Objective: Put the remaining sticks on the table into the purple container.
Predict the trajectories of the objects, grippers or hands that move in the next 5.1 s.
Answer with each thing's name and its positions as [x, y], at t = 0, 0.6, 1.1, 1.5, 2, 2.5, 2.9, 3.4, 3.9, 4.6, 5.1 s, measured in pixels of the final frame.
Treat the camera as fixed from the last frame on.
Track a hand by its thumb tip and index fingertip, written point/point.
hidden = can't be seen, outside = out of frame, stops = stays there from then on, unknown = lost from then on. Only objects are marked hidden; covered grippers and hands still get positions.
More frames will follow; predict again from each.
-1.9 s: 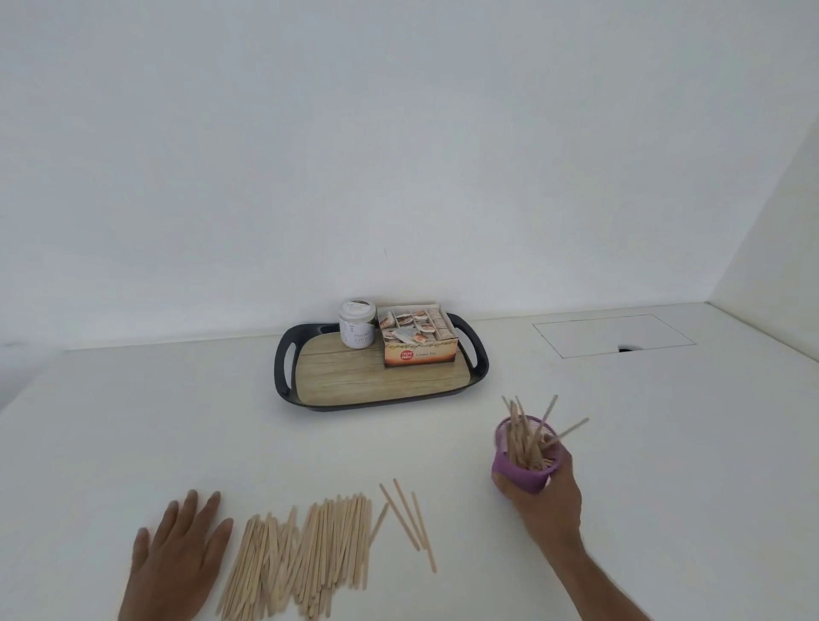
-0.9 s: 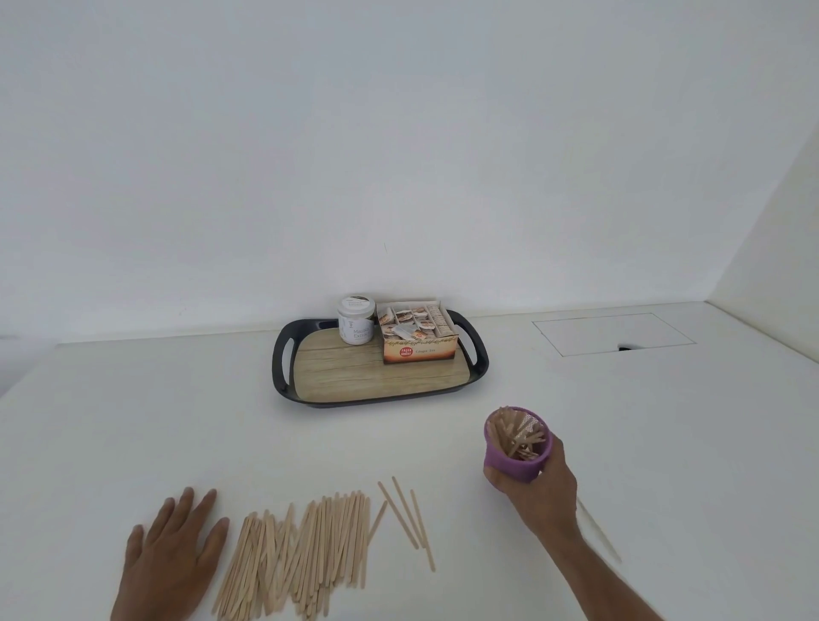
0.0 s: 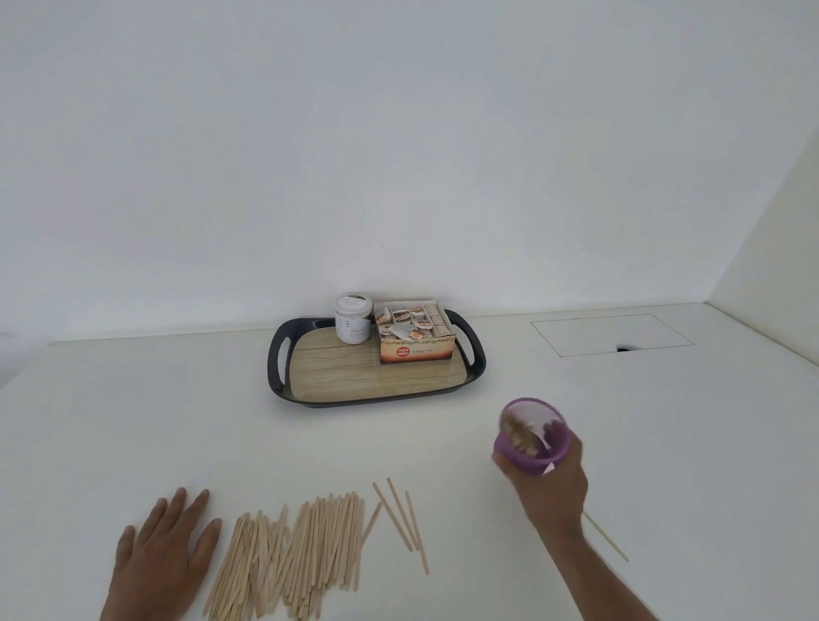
purple mesh container: [531, 438] [523, 444] [516, 459] [518, 468] stops
single wooden stick: [604, 534] [604, 534] [604, 534] [604, 534] [551, 535] [421, 519] hidden hidden hidden hidden hidden
pile of wooden sticks: [287, 554] [287, 554] [287, 554] [287, 554] [287, 554] [287, 554] [268, 560] [271, 558] [271, 558] [254, 552] [254, 552]
small bunch of wooden sticks: [403, 519] [403, 519] [403, 519] [403, 519] [403, 519] [403, 519] [387, 505] [374, 505] [376, 507] [387, 501] [424, 462]
small bunch of wooden sticks: hidden hidden hidden hidden hidden hidden hidden hidden hidden [352, 526] [357, 497]
left hand: [213, 523]/[202, 487] [213, 521]/[202, 486] [213, 521]/[201, 485] [213, 522]/[201, 486] [212, 526]/[199, 492] [232, 502]/[231, 498] [361, 522]/[339, 512] [346, 534]/[342, 513] [352, 538]/[341, 528] [343, 543]/[347, 533] [344, 518]/[354, 511]
right hand: [491, 462]/[545, 427] [489, 468]/[541, 431] [485, 485]/[530, 444] [552, 515]/[569, 475] [559, 549]/[557, 554] [433, 515]/[433, 528] [361, 518]/[400, 508] [349, 526]/[386, 505] [374, 522]/[390, 521] [407, 520]/[400, 513] [431, 470]/[420, 474]

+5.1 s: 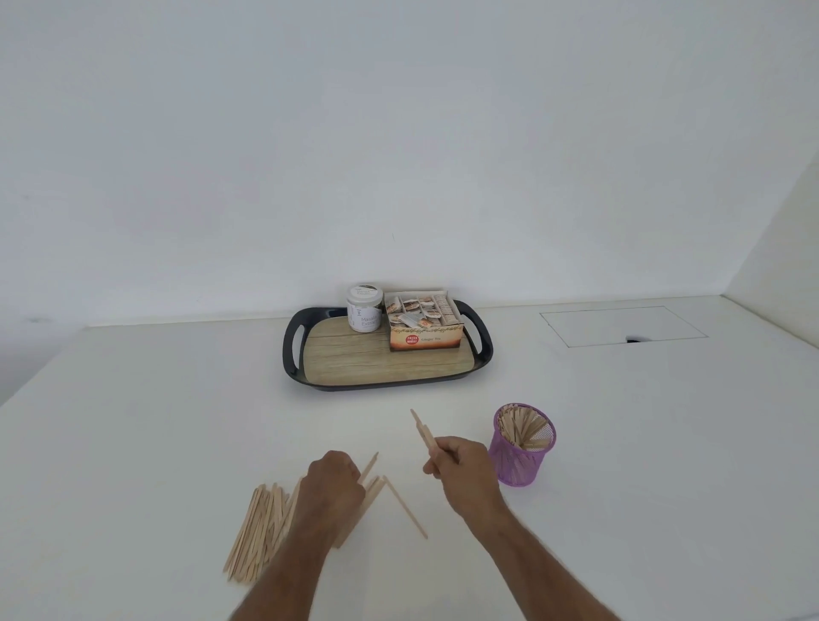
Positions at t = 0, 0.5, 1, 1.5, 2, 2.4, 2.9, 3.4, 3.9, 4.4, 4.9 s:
pile of wooden sticks: [262, 530] [262, 530] [262, 530] [262, 530] [262, 530] [262, 530] [309, 528] [308, 529] [305, 532] [282, 523] [282, 523]
small bunch of wooden sticks: [429, 440] [539, 386] [543, 407] [529, 428] hidden hidden hidden hidden hidden hidden hidden
small bunch of wooden sticks: [365, 471] [464, 407] [517, 404] [520, 414] hidden hidden hidden hidden hidden hidden hidden
small bunch of wooden sticks: hidden hidden hidden hidden hidden hidden [327, 502] [328, 495] [330, 478] [333, 461] [349, 449]
small bunch of wooden sticks: [361, 510] [361, 510] [361, 510] [361, 510] [361, 510] [361, 510] [356, 509] [362, 491] [362, 492] [367, 485] [390, 476]
left hand: [352, 490]/[362, 484] [471, 405]/[473, 395] [522, 414]/[528, 410] [527, 418]/[522, 399] [449, 408]/[446, 397] [359, 469]/[348, 464] [348, 517]/[311, 495] [330, 512]/[314, 502] [318, 498]/[321, 493] [342, 479]/[332, 475] [360, 454]/[354, 444]
right hand: [435, 448]/[425, 451] [542, 391]/[532, 388] [549, 415]/[541, 419] [545, 419]/[528, 408] [521, 418]/[514, 405] [405, 489]/[417, 482] [343, 498]/[385, 487] [384, 500]/[383, 496] [387, 505]/[380, 505] [394, 497]/[384, 492] [403, 480]/[402, 483]

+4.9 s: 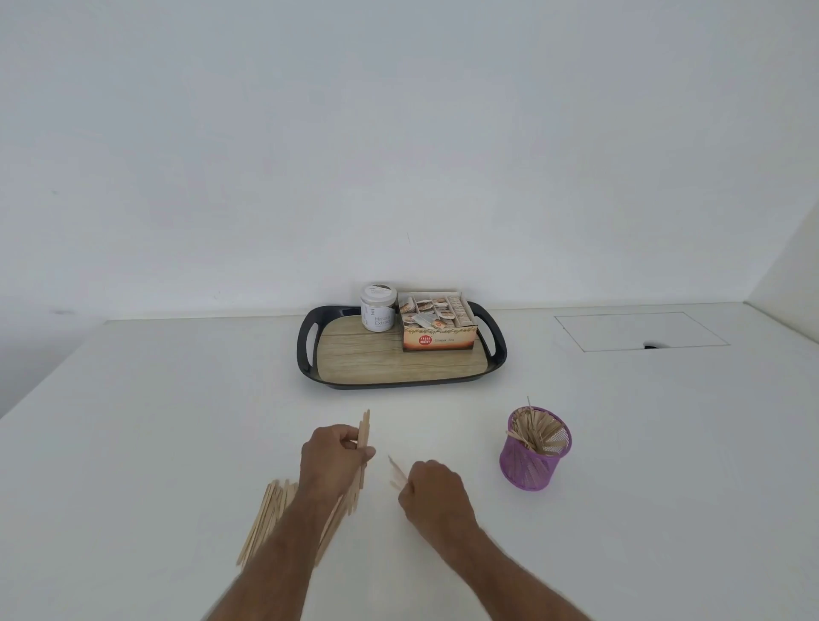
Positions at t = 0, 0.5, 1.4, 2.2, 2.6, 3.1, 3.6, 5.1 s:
purple mesh container: [535, 449] [535, 449] [535, 449] [535, 446] [521, 439] [512, 434] [508, 437] [542, 428]
small bunch of wooden sticks: [362, 448] [453, 404] [536, 432] hidden hidden hidden hidden hidden
small bunch of wooden sticks: [402, 476] [505, 404] [547, 435] hidden hidden hidden hidden hidden
left hand: [373, 453]/[367, 443] [461, 392]/[461, 384] [542, 396]/[534, 396] [274, 465]/[260, 442] [232, 495]/[232, 458] stops
right hand: [415, 481]/[414, 484] [515, 399]/[510, 403] [571, 439]/[565, 427] [499, 476]/[546, 429] [493, 458]/[539, 426] [493, 451]/[545, 418] [487, 463]/[530, 419] [501, 460]/[549, 422]

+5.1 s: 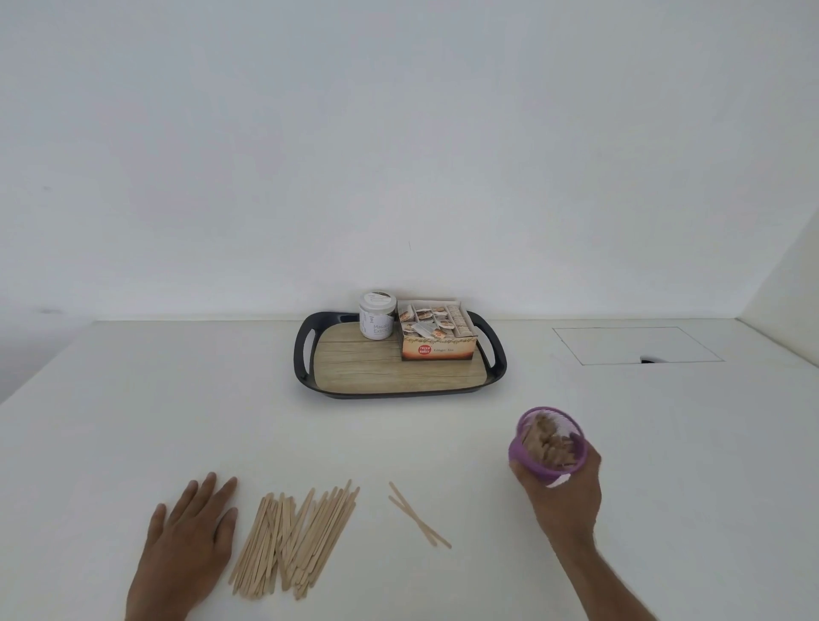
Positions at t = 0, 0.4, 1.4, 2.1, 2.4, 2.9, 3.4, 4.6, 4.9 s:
purple mesh container: [548, 446] [535, 457] [531, 467] stops
pile of wooden sticks: [290, 540] [290, 540] [290, 540] [312, 543] [316, 540] [312, 544] [300, 554] [285, 537] [285, 537]
small bunch of wooden sticks: hidden hidden hidden hidden hidden hidden [310, 530] [453, 419] [514, 400]
small bunch of wooden sticks: hidden hidden hidden hidden [350, 511] [336, 518] [346, 522] [523, 398] [560, 411]
left hand: [228, 510]/[229, 471] [228, 510]/[228, 471] [227, 510]/[228, 479] [327, 520]/[312, 504] [318, 524]/[315, 511] [301, 524]/[314, 515] [311, 512]/[320, 518] [452, 406]/[459, 392] [508, 396]/[520, 384]
right hand: [504, 476]/[552, 438] [508, 480]/[556, 441] [521, 504]/[563, 477] [362, 511]/[384, 506] [332, 515]/[363, 520] [311, 529]/[350, 521] [355, 526]/[358, 515] [528, 408]/[514, 401] [565, 411]/[552, 403]

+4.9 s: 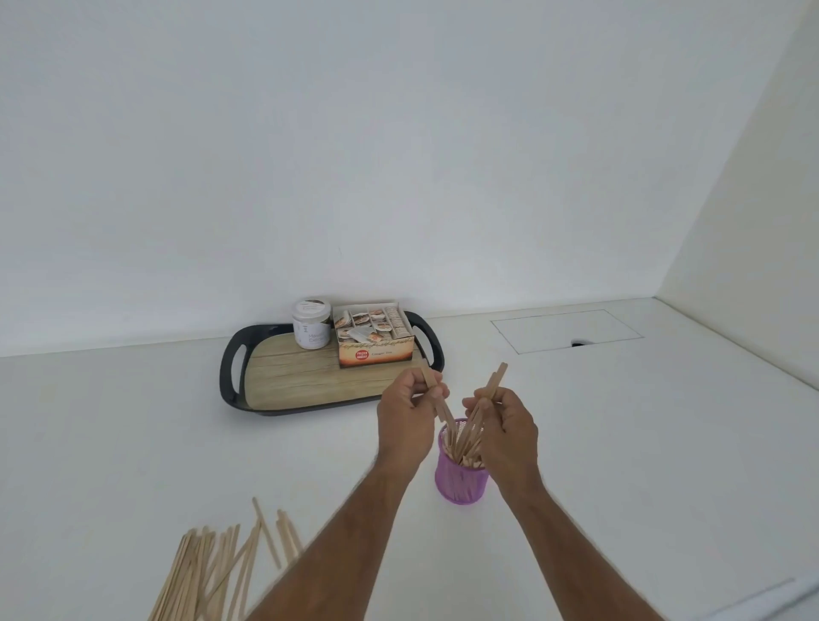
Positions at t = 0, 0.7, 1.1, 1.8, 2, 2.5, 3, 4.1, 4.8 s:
pile of wooden sticks: [212, 570] [212, 570] [212, 570] [208, 590] [210, 591] [211, 588] [222, 583] [175, 591] [175, 591]
small bunch of wooden sticks: [438, 398] [459, 440] hidden hidden hidden hidden hidden hidden hidden
small bunch of wooden sticks: [482, 405] [470, 440] hidden hidden hidden hidden hidden hidden hidden
small bunch of wooden sticks: hidden hidden hidden hidden hidden hidden [242, 567] [270, 528] [316, 435]
small bunch of wooden sticks: [289, 539] [289, 539] [289, 539] [278, 547] [264, 540] [254, 537] [267, 527] [290, 527] [372, 409]
left hand: [433, 395]/[442, 382] [448, 426]/[450, 398] [391, 435]/[392, 420] [229, 547]/[207, 544] [231, 551]/[211, 540] [216, 552]/[221, 544] [269, 539]/[250, 533] [255, 542]/[255, 532] [314, 439]/[323, 437]
right hand: [488, 404]/[475, 397] [482, 421]/[473, 414] [441, 427]/[454, 400] [251, 555]/[301, 539] [238, 543]/[288, 527] [243, 540]/[282, 517] [297, 536]/[297, 536] [321, 524]/[320, 521] [382, 421]/[372, 423]

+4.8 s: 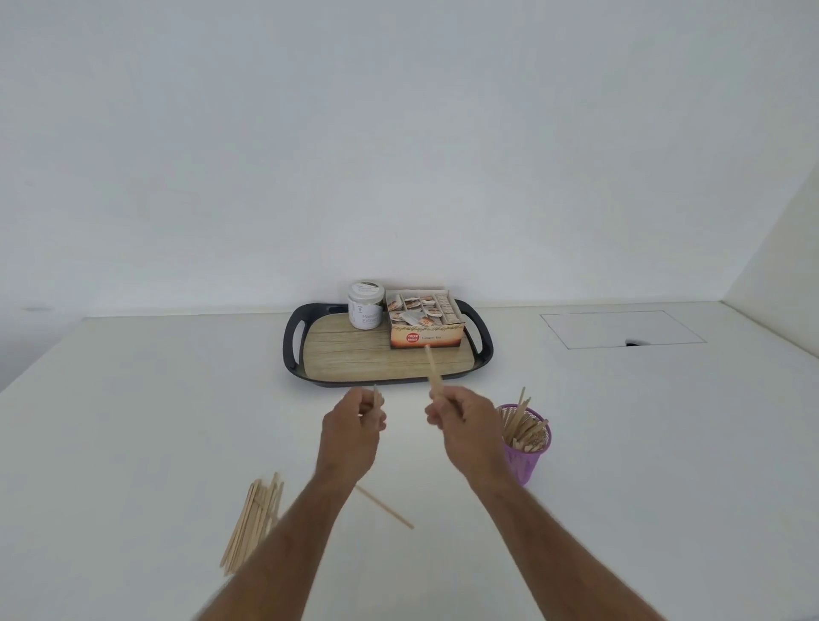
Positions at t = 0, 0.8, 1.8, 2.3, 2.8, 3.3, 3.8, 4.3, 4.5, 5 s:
pile of wooden sticks: [252, 521] [252, 521] [252, 521] [241, 534] [255, 528] [279, 525] [270, 528] [306, 520] stops
small bunch of wooden sticks: [376, 405] [512, 414] hidden hidden hidden hidden hidden hidden hidden hidden
small bunch of wooden sticks: [436, 382] [536, 409] hidden hidden hidden hidden hidden hidden hidden hidden
small bunch of wooden sticks: hidden hidden hidden hidden hidden hidden [284, 505] [323, 459] [379, 431] [489, 389]
small bunch of wooden sticks: hidden hidden hidden [299, 520] [295, 506] [305, 520] [325, 499] [393, 448] [443, 419] [528, 387]
left hand: [374, 408]/[383, 407] [504, 398]/[514, 397] [322, 449]/[313, 449] [270, 520]/[235, 512] [270, 518]/[254, 516] [276, 517]/[277, 514] [275, 509]/[278, 510] [318, 459]/[329, 450] [378, 427]/[387, 416] [478, 384]/[491, 368]
right hand: [439, 397]/[429, 397] [540, 404]/[529, 405] [373, 495]/[396, 491] [277, 529]/[319, 504] [308, 516]/[311, 519] [300, 522]/[313, 517] [339, 507]/[328, 510] [392, 446]/[386, 440] [439, 409]/[438, 399] [521, 381]/[522, 376]

